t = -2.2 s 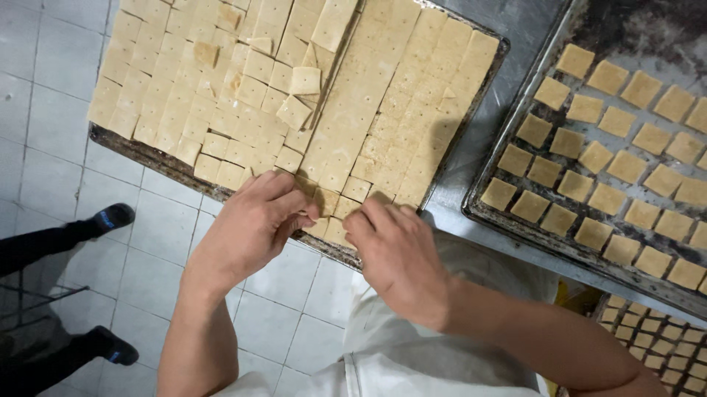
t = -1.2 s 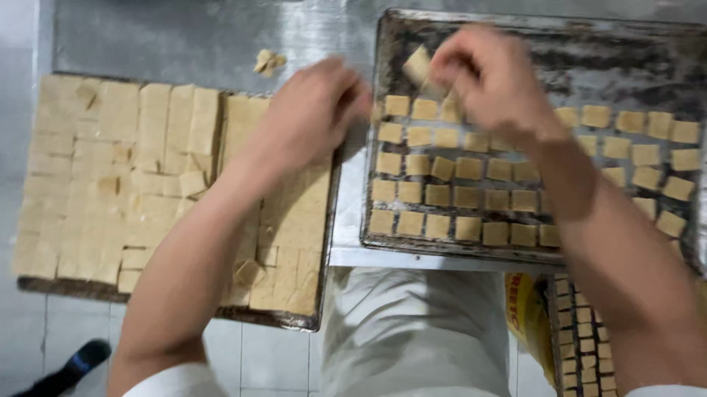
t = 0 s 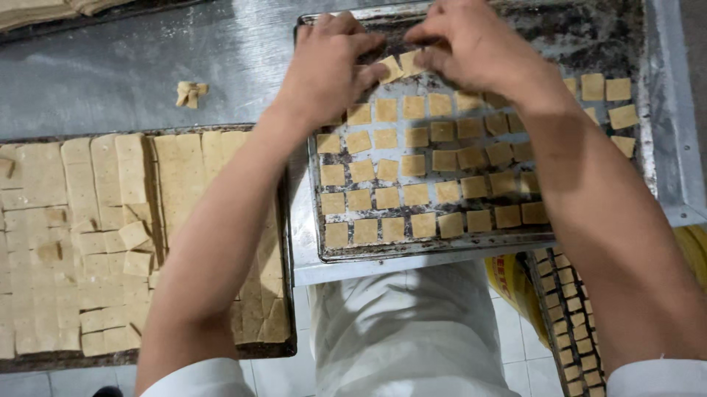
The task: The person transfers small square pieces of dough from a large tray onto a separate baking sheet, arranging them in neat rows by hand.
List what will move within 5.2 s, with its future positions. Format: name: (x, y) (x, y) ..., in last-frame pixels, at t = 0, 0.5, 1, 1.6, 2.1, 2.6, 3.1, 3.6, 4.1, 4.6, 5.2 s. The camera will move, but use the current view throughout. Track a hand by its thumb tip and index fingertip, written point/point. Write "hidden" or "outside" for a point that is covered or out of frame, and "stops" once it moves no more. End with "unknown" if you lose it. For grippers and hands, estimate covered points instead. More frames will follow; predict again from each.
small dough square: (411, 63) (413, 65) (421, 73) stops
small dough square: hidden hidden hidden hidden (165, 337) (335, 189) (492, 53) (486, 55) stops
small dough square: hidden hidden hidden hidden hidden hidden hidden (536, 56) (566, 54) (536, 61) (490, 71)
small dough square: hidden hidden hidden hidden (101, 355) (169, 350) (356, 196) (510, 44) (599, 46) (582, 58) (528, 65)
left hand: (379, 75)/(377, 43) (406, 75)/(407, 46) unknown
right hand: (410, 62)/(409, 37) (440, 66)/(440, 44) (407, 143)/(401, 129) (163, 355)/(163, 339) (168, 339)/(157, 331) (319, 173)/(321, 176) (499, 49)/(506, 29) (524, 53)/(541, 43) (579, 48)/(584, 35) (583, 49)/(597, 36) (313, 106)/(313, 100)

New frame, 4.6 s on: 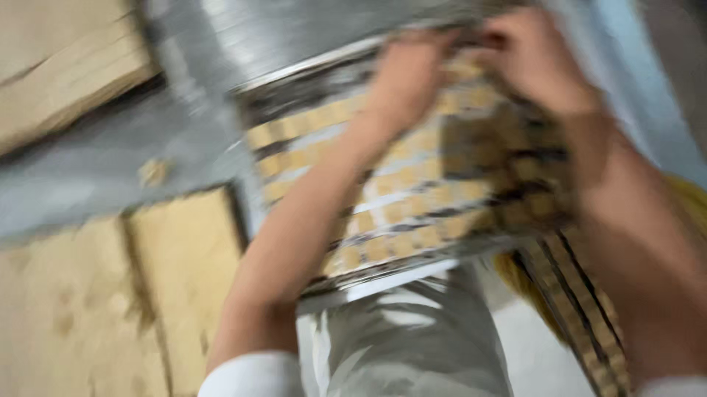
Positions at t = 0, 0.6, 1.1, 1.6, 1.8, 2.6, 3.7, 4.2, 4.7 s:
small dough square: (429, 74) (405, 80) stops
small dough square: (464, 68) (437, 68) stops
small dough square: hidden hidden hidden (144, 211) (145, 214) (208, 90) (274, 57) hidden hidden
small dough square: hidden hidden hidden hidden hidden hidden (299, 55) (307, 38) (303, 50)
small dough square: hidden hidden hidden (146, 217) (143, 221) (259, 47) (314, 56) (327, 50) (326, 45)
left hand: (452, 75)/(461, 29) (112, 199)/(114, 181) (120, 220)/(129, 203) (115, 226)/(124, 212) (114, 230)/(119, 226) (176, 103)/(169, 97) (271, 82)/(256, 43) (292, 43)/(282, 37) (282, 32)/(280, 33)
right hand: (478, 56)/(487, 42) (229, 162)/(232, 156) (173, 219)/(178, 201) (148, 231)/(146, 214) (148, 226)/(153, 225) (269, 38)/(273, 33) (316, 70)/(307, 34) (335, 59)/(327, 28) (323, 23)/(333, 13)

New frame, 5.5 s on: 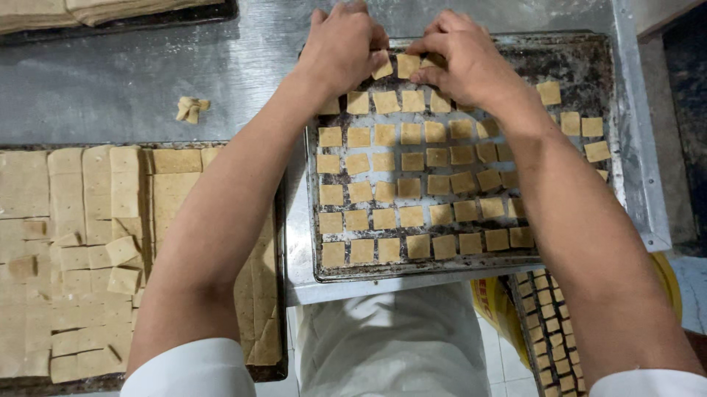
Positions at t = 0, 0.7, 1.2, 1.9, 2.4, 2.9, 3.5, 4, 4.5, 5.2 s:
small dough square: hidden (331, 69) (322, 85) stops
small dough square: (381, 66) (355, 66) (346, 83) stops
small dough square: (409, 66) (384, 76) (368, 83) stops
small dough square: (432, 66) (408, 77) (393, 85) stops
small dough square: hidden hidden hidden (215, 198) (216, 189) (308, 132) (474, 59) (511, 83) stops
small dough square: hidden hidden hidden hidden hidden (193, 180) (255, 122) (538, 34) (470, 74) (441, 73)
small dough square: hidden hidden hidden hidden hidden hidden hidden hidden (535, 79) (503, 77)
left hand: (381, 56)/(380, 49) (324, 86)/(326, 61) (190, 170)/(191, 149) (203, 202)/(210, 186) (184, 187)/(187, 184) (181, 187)/(187, 182) (248, 121)/(244, 109) (523, 42)/(523, 35) (464, 86)/(467, 63) (450, 89)/(452, 58)
right hand: (412, 81)/(412, 49) (353, 80)/(356, 53) (268, 177)/(266, 165) (231, 204)/(236, 189) (212, 183)/(229, 184) (325, 129)/(330, 123) (478, 65)/(484, 59) (550, 81)/(554, 75) (525, 84)/(532, 58) (493, 94)/(500, 64)

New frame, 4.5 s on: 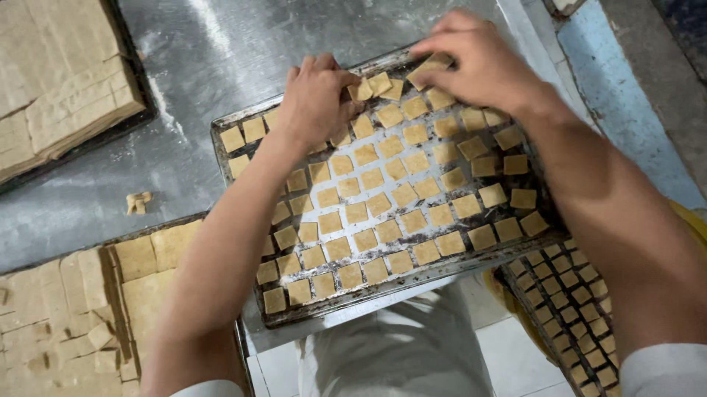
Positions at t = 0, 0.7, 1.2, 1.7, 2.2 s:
small dough square: (391, 89) (391, 89) (386, 88) (404, 79) hidden
small dough square: (360, 89) (332, 99) (359, 95) hidden hidden
small dough square: (426, 73) (400, 77) (434, 77) (443, 67) (436, 59)
left hand: (358, 104)/(354, 80) (346, 111)/(337, 80) (378, 100)/(370, 74) (399, 90)/(397, 71) (414, 82)/(412, 57)
right hand: (416, 81)/(416, 52) (396, 98)/(393, 65) (421, 87)/(412, 55) (435, 84)/(432, 54) (444, 73)/(440, 43)

